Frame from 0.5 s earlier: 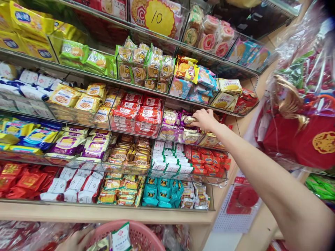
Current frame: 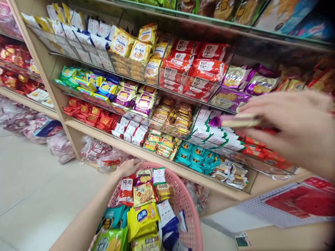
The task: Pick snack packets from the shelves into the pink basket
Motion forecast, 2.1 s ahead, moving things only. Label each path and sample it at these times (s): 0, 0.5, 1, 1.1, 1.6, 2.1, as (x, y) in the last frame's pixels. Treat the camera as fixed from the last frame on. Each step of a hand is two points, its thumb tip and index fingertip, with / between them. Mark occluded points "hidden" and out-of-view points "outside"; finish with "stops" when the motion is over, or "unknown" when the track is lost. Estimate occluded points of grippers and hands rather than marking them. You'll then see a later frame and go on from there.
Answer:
pink plastic basket: (151, 213) (149, 216) (151, 215) (152, 214) (148, 229) hidden
purple and gold snack packet: (224, 122) (175, 168) (150, 165) (145, 166) (143, 172) (144, 173)
left hand: (143, 162)/(143, 164) (143, 162)/(143, 165) (142, 159)/(141, 164) (141, 157)/(140, 164) (141, 156)/(138, 163) unknown

